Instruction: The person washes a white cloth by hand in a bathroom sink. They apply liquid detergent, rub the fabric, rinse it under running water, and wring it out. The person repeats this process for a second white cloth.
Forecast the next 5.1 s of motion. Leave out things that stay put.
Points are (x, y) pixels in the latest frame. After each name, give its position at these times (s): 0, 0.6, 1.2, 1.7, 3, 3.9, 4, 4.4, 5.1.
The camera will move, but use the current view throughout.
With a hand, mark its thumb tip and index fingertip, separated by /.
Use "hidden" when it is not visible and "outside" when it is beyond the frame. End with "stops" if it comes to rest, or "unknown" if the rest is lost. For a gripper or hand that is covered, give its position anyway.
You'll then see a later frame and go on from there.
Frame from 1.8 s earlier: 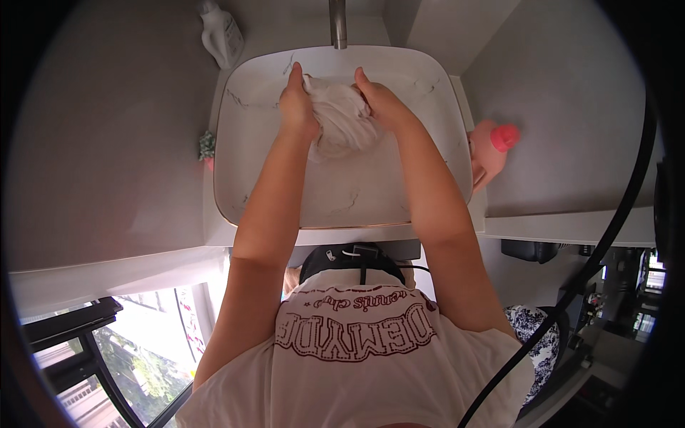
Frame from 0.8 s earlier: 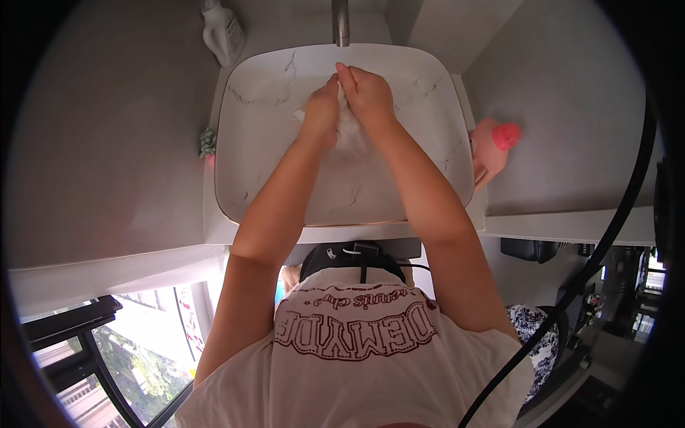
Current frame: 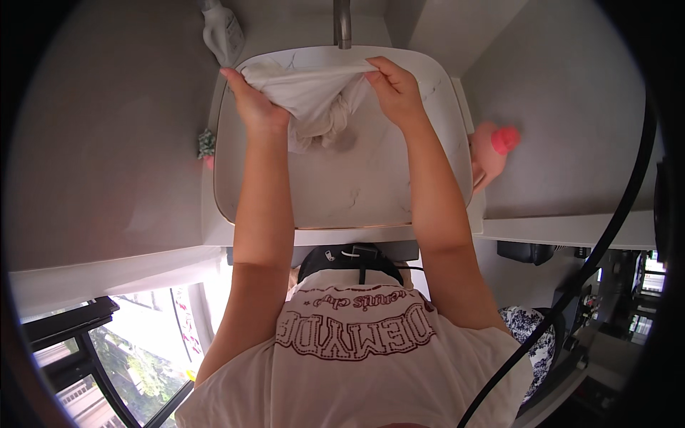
white cloth: (315, 98) (347, 120) (340, 137) (341, 119) (341, 139) (343, 100) (347, 112) (349, 123) (348, 124)
left hand: (225, 69)/(257, 53) (325, 68)/(311, 70) (327, 83)/(339, 87) (305, 67)/(326, 72) (332, 81)/(347, 89) (281, 58)/(309, 60) (313, 63)/(314, 62) (330, 67)/(343, 81) (325, 74)/(347, 84)
right hand: (367, 72)/(361, 68) (356, 81)/(347, 81) (318, 93)/(332, 103) (342, 85)/(348, 99) (324, 88)/(337, 99) (388, 57)/(378, 63) (375, 64)/(367, 72) (352, 75)/(359, 91) (339, 75)/(345, 93)

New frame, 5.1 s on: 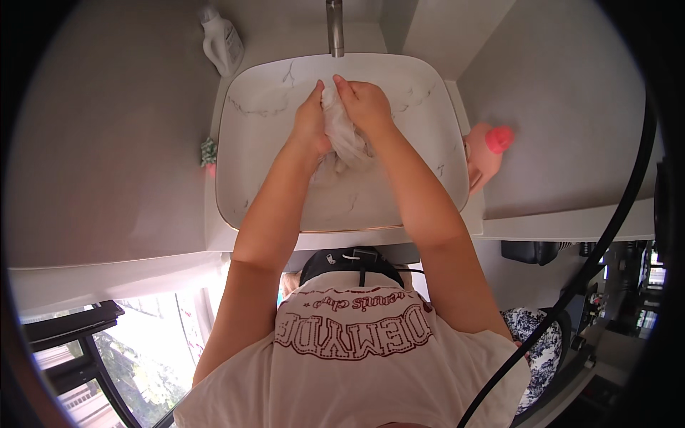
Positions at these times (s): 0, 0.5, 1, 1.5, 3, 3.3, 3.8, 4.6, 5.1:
white cloth: (342, 131) (352, 132) (336, 158) (342, 130) (342, 115) (319, 160) (336, 135) (345, 128) (339, 145)
left hand: (319, 83)/(341, 92) (362, 100)/(356, 107) (331, 96)/(342, 100) (305, 78)/(327, 84) (294, 72)/(301, 77) (296, 83)/(310, 87) (292, 78)/(307, 93) (325, 88)/(321, 79) (317, 82)/(328, 90)
right hand: (332, 83)/(339, 101) (368, 68)/(370, 87) (307, 108)/(323, 112) (338, 90)/(350, 100) (377, 78)/(367, 76) (297, 126)/(315, 128) (328, 94)/(342, 104) (360, 74)/(357, 86) (322, 99)/(331, 100)

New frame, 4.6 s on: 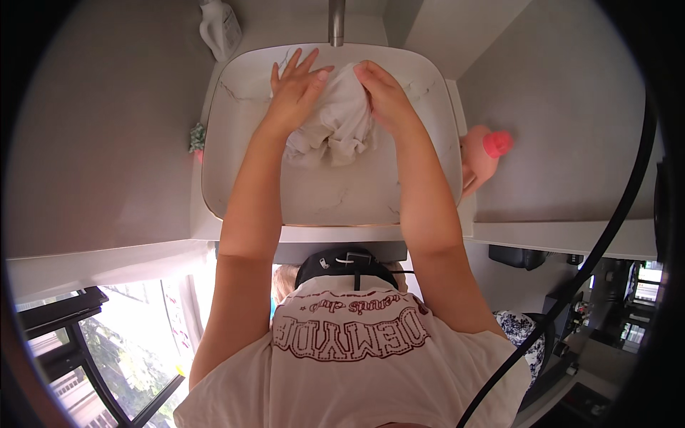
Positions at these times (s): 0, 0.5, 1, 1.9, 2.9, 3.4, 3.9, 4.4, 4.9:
white cloth: (338, 120) (331, 137) (335, 150) (352, 102) (346, 113) (339, 148) (336, 121) (336, 117) (337, 144)
left hand: (320, 77)/(317, 68) (313, 71)/(324, 80) (322, 71)/(335, 78) (337, 73)/(334, 64) (326, 65)/(336, 67) (320, 73)/(337, 82) (300, 61)/(324, 69) (315, 65)/(316, 66) (322, 77)/(332, 80)
right hand: (358, 65)/(353, 77) (316, 88)/(326, 90) (308, 84)/(323, 92) (366, 37)/(352, 41) (363, 57)/(354, 67) (310, 91)/(328, 99) (328, 66)/(339, 77) (344, 69)/(347, 73) (305, 93)/(326, 100)

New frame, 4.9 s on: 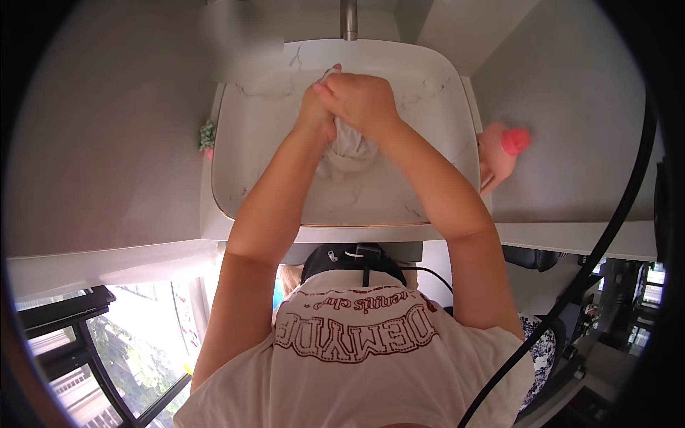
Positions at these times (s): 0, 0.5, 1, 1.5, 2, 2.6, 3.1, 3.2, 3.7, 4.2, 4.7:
white cloth: (349, 141) (341, 124) (362, 120) (380, 102) (353, 123) (372, 113) (359, 126) (359, 127) (355, 87) (348, 98) (362, 115)
left hand: (333, 72)/(343, 76) (303, 68)/(316, 66) (368, 80)/(343, 69) (353, 73)/(367, 79) (337, 68)/(355, 71) (349, 71)/(369, 85) (346, 64)/(366, 77) (346, 66)/(358, 76) (249, 52)/(280, 41) (257, 51)/(302, 40) (315, 67)/(290, 62)
right hand: (316, 89)/(338, 96) (346, 105)/(365, 102) (389, 74)/(386, 81) (409, 35)/(413, 45) (371, 117)/(375, 122) (408, 47)/(395, 50) (370, 103)/(374, 103) (377, 100)/(378, 104) (449, 43)/(432, 39) (404, 68)/(397, 73) (408, 49)/(383, 56)

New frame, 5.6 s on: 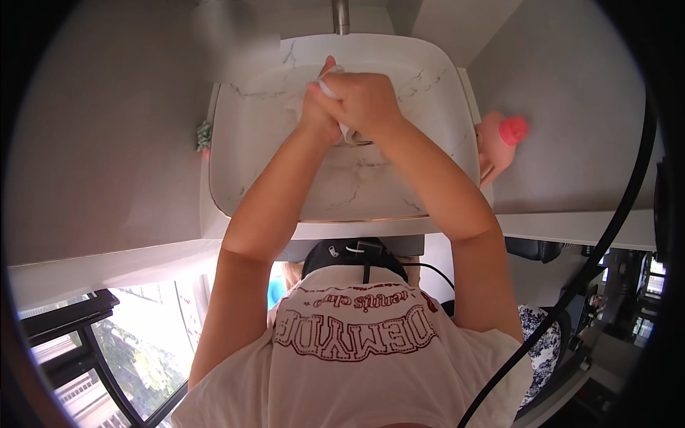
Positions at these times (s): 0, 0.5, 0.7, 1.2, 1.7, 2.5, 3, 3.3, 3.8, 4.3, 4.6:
white cloth: (349, 135) (349, 110) (354, 114) (358, 114) (353, 129) (337, 148) (348, 128) (342, 139) (349, 130) (339, 151) (353, 107)
left hand: (327, 63)/(346, 67) (323, 52)/(344, 62) (347, 61)/(356, 70) (344, 65)/(354, 65) (325, 65)/(341, 69) (314, 68)/(331, 71) (319, 64)/(332, 68) (316, 65)/(331, 67) (317, 62)/(331, 64) (313, 61)/(329, 65) (318, 51)/(338, 56)
right hand: (315, 84)/(345, 91) (333, 59)/(351, 75) (353, 68)/(352, 77) (359, 43)/(361, 61) (320, 66)/(342, 80) (303, 86)/(330, 95) (318, 71)/(337, 85) (312, 76)/(334, 88) (317, 75)/(340, 88) (303, 88)/(325, 95) (362, 40)/(348, 59)

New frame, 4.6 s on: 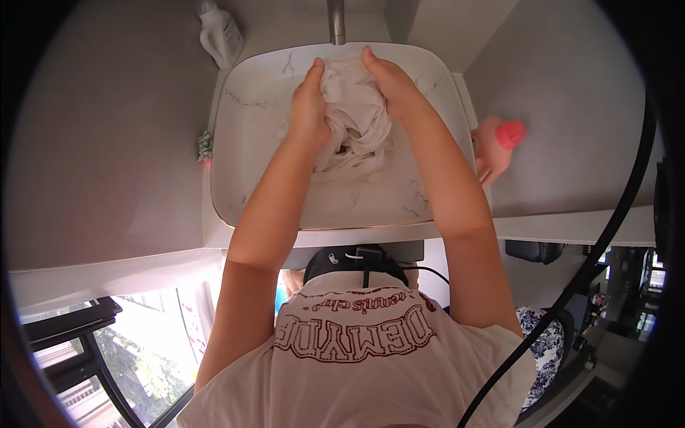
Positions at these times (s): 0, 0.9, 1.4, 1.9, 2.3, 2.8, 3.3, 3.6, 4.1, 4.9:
white cloth: (353, 116) (345, 143) (343, 120) (324, 104) (343, 114) (318, 116) (327, 118) (351, 91) (351, 120) (347, 107)
left hand: (318, 60)/(338, 65) (324, 72)/(337, 76) (293, 60)/(320, 52) (230, 66)/(271, 40) (251, 56)/(248, 35) (248, 64)/(280, 39) (252, 60)/(272, 41) (261, 57)/(266, 46) (278, 61)/(283, 56) (265, 71)/(260, 67)
right hand: (361, 49)/(347, 68) (320, 79)/(333, 88) (360, 72)/(367, 86) (375, 141)/(375, 134) (416, 127)/(412, 120) (347, 154)/(347, 145) (373, 102)/(371, 102) (495, 16)/(477, 13) (411, 74)/(411, 63) (397, 49)/(393, 56)

